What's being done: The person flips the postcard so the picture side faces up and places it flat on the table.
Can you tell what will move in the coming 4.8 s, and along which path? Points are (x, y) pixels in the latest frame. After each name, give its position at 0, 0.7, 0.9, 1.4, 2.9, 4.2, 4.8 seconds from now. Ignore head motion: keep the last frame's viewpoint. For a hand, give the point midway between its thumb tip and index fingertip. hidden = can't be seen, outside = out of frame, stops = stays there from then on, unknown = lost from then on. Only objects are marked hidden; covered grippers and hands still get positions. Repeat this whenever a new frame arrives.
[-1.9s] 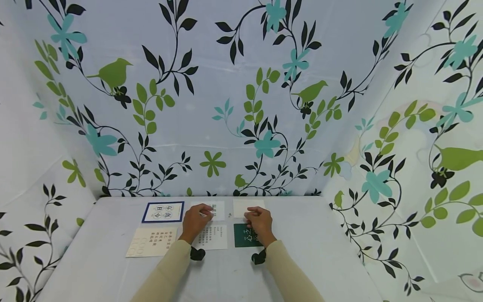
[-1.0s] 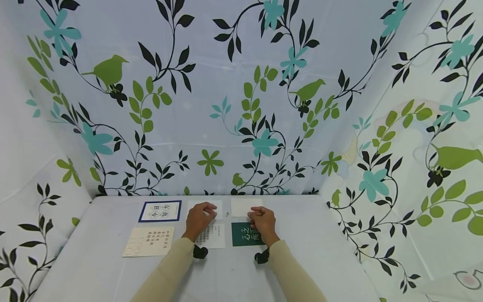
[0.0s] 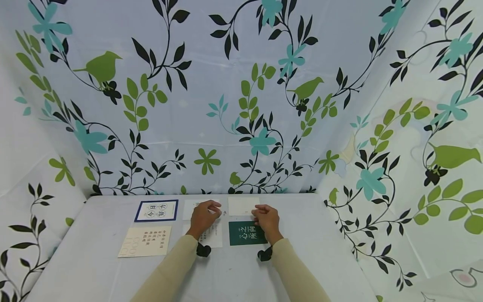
left hand: (217, 209) (222, 208) (223, 208) (226, 209) (228, 209) (223, 207) (223, 210)

